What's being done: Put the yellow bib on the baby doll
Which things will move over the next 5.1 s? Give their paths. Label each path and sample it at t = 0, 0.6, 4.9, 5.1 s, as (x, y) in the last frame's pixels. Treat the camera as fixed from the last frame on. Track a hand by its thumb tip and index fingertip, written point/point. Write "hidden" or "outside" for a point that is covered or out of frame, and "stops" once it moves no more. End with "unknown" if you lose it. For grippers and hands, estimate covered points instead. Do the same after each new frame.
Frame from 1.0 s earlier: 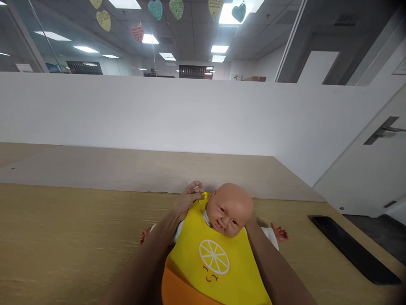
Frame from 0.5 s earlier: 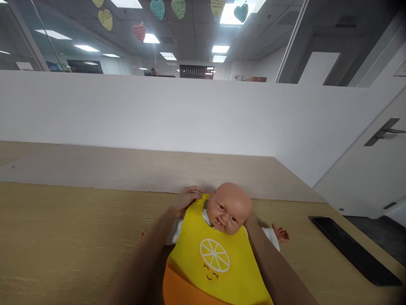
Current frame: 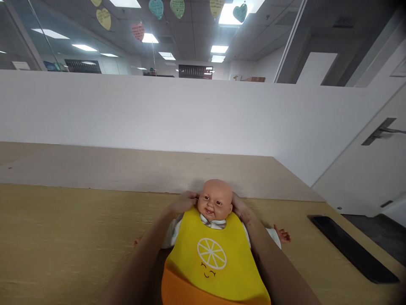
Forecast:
baby doll in white outfit: (213, 221) (211, 219) (211, 230) outside
yellow bib with orange pocket: (212, 263) (210, 263) (206, 290) outside

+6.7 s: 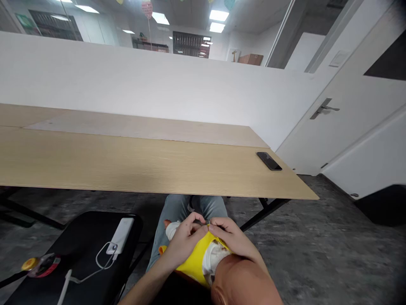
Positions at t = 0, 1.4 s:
left hand: (209, 227)/(205, 227) (208, 242)/(214, 232)
right hand: (208, 227)/(218, 236) (214, 214)/(223, 224)

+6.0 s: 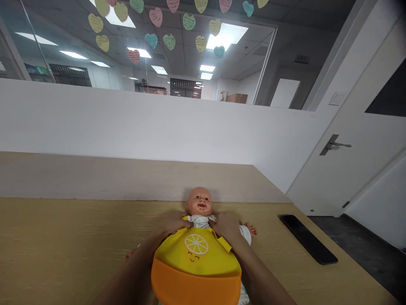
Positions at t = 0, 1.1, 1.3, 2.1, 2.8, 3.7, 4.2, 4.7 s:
baby doll in white outfit: (200, 221) (201, 212) stops
yellow bib with orange pocket: (197, 259) (192, 261) (192, 261) (192, 259) (200, 248) stops
left hand: (193, 225)/(192, 226) (179, 202)/(174, 207) (180, 214)/(170, 222) (180, 222)/(178, 223) (185, 214)/(183, 214) (176, 215)/(176, 209) unknown
right hand: (211, 220)/(217, 222) (226, 189)/(228, 193) (220, 210)/(227, 218) (211, 215)/(211, 209) (221, 205)/(218, 198) (215, 211)/(215, 216) (211, 209)/(207, 204) (211, 211)/(206, 205)

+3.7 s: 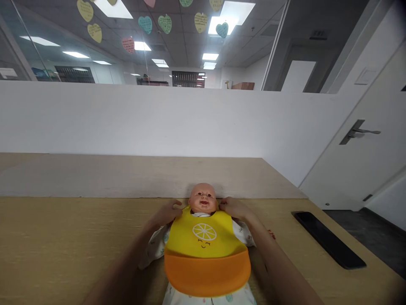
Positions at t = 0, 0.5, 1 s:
right hand: (221, 208)/(222, 214) (218, 205)/(213, 201) (218, 208)/(212, 201)

